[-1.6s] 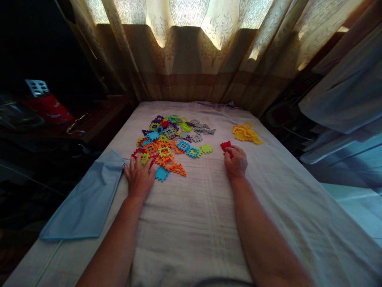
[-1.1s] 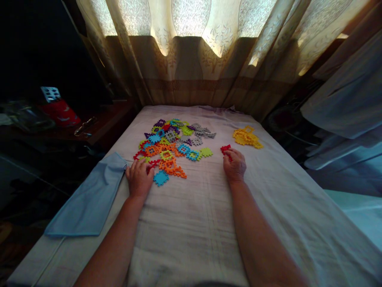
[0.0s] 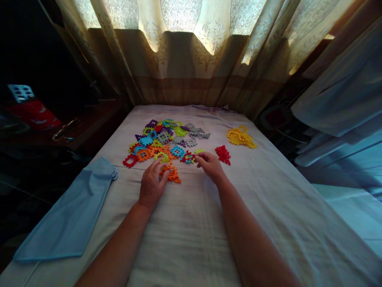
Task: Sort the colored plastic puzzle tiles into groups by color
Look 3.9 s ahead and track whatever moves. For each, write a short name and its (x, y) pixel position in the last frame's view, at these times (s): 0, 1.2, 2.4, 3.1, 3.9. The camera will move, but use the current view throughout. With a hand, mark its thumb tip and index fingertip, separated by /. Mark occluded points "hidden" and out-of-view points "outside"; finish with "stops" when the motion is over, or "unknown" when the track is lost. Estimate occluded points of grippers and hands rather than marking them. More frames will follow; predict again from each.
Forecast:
red puzzle tile: (189, 158) (227, 158) hidden hidden hidden
red square frame tile: (130, 161) (132, 162) (170, 166) hidden hidden
left hand: (166, 171)/(166, 165) (137, 169)/(135, 165) (170, 175)/(172, 169) (161, 171)/(161, 160) (137, 164)/(137, 154)
right hand: (194, 157)/(194, 158) (234, 156)/(232, 156) (176, 168)/(175, 169) unknown

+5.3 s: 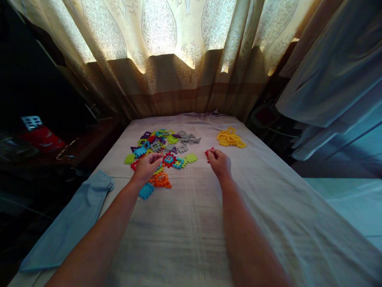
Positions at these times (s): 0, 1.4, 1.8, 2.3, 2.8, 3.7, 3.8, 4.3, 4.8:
red square frame tile: (169, 159) (223, 158) hidden hidden hidden hidden hidden hidden hidden
red window tile: (135, 166) (137, 164) (136, 165) (159, 162) (167, 166) (215, 148) (217, 149) (217, 153) hidden
left hand: (165, 159)/(162, 158) (137, 170)/(134, 165) (136, 169)/(132, 165) (156, 170)/(153, 163) (165, 174)/(164, 167) (162, 173)/(164, 167) (162, 173)/(164, 168) (158, 171)/(161, 167) (140, 166)/(142, 162)
right hand: (208, 153)/(206, 154) (225, 155)/(225, 156) (232, 154)/(229, 155) (188, 156)/(189, 155) (174, 167)/(173, 162) (222, 146)/(223, 151) (225, 148)/(225, 153) (224, 151)/(226, 150) (220, 150)/(220, 151)

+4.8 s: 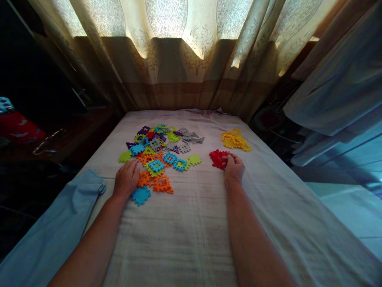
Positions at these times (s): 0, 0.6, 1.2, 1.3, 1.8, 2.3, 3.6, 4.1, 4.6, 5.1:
red puzzle tile: hidden hidden (134, 164) (135, 162) (162, 167) (168, 169) (217, 155) hidden hidden hidden
solid lime green tile: (125, 156) (118, 153) stops
left hand: (137, 165)/(139, 161) (135, 160)/(136, 154) (136, 166)/(135, 167) (138, 166)/(137, 166) (162, 172)/(162, 171) (167, 174)/(166, 172) (161, 174)/(161, 170) (145, 165)/(144, 158) (152, 164)/(149, 171) (146, 142)/(140, 137)
right hand: (227, 153)/(227, 154) (226, 154)/(225, 153) (225, 153)/(224, 154) (224, 153)/(223, 153) (179, 168)/(180, 172) (174, 175)/(174, 174) (219, 153)/(218, 154) (200, 159)/(198, 161) stops

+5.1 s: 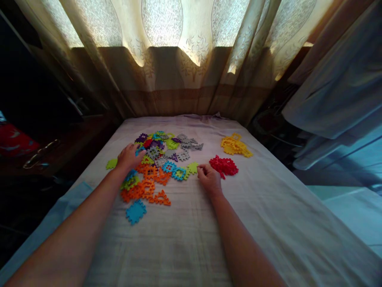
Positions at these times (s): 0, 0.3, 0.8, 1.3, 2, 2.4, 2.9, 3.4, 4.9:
red square frame tile: hidden hidden (140, 159) (142, 158) (149, 158) (154, 158) (191, 166) (219, 154) (227, 158)
heap of mixed-color tiles: (158, 163) (161, 161) (163, 164) (167, 168) stops
left hand: (144, 151)/(138, 146) (153, 149)/(148, 144) (174, 174)/(174, 164) (141, 160)/(141, 159) (145, 160)/(140, 162) (156, 153)/(154, 154) (194, 173)/(192, 170) (182, 172)/(184, 168) (146, 160)/(146, 159)
right hand: (199, 169)/(197, 169) (199, 168)/(196, 169) (199, 169)/(196, 170) (199, 168)/(196, 169) (199, 168)/(196, 169) (198, 168)/(195, 169) (195, 169)/(192, 172) (225, 158)/(223, 156) (237, 164)/(236, 161)

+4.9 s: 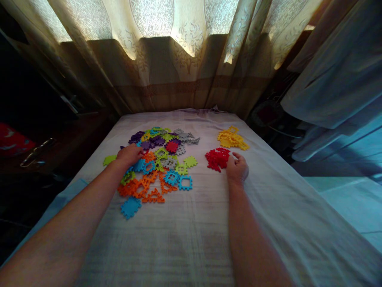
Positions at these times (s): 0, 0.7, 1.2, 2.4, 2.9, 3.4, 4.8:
red square frame tile: hidden (175, 161) (188, 159) (222, 155) hidden hidden hidden
solid red square tile: (172, 147) (172, 147) (172, 147) (174, 146) (193, 156) hidden hidden
pile of red tiles: (217, 159) (217, 159) (217, 159) (217, 159) (217, 159) (217, 159) (222, 151)
heap of mixed-color tiles: (158, 163) (158, 163) (158, 163) (158, 163) (158, 163) (158, 163) (153, 157)
left hand: (141, 155)/(142, 155) (173, 162)/(173, 162) (178, 160)/(178, 161) (176, 151)/(169, 143) (188, 154)/(189, 147) (199, 175)/(196, 162) (188, 144)/(190, 141)
right hand: (231, 157)/(232, 154) (206, 155)/(203, 154) (193, 158)/(192, 163) (228, 155)/(227, 151) (216, 151)/(213, 150) unknown

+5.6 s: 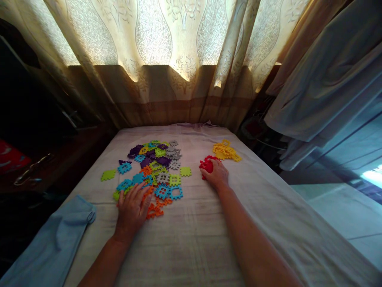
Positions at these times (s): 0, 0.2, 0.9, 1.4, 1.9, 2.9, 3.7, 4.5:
pile of red tiles: (207, 165) (204, 163) (197, 148) stops
heap of mixed-color tiles: (153, 175) (153, 175) (153, 175) (153, 175) (152, 175) hidden (155, 197) (159, 196)
left hand: (147, 196)/(149, 188) (148, 196)/(151, 188) (151, 199)/(153, 190) (151, 199)/(153, 190) (129, 189)/(131, 182) (128, 187)/(121, 178) (120, 188)/(112, 180) (128, 187)/(120, 179)
right hand: (203, 169)/(210, 160) (200, 165)/(206, 157) (193, 150)/(200, 143) (193, 145)/(201, 140) (171, 150)/(173, 143) unknown

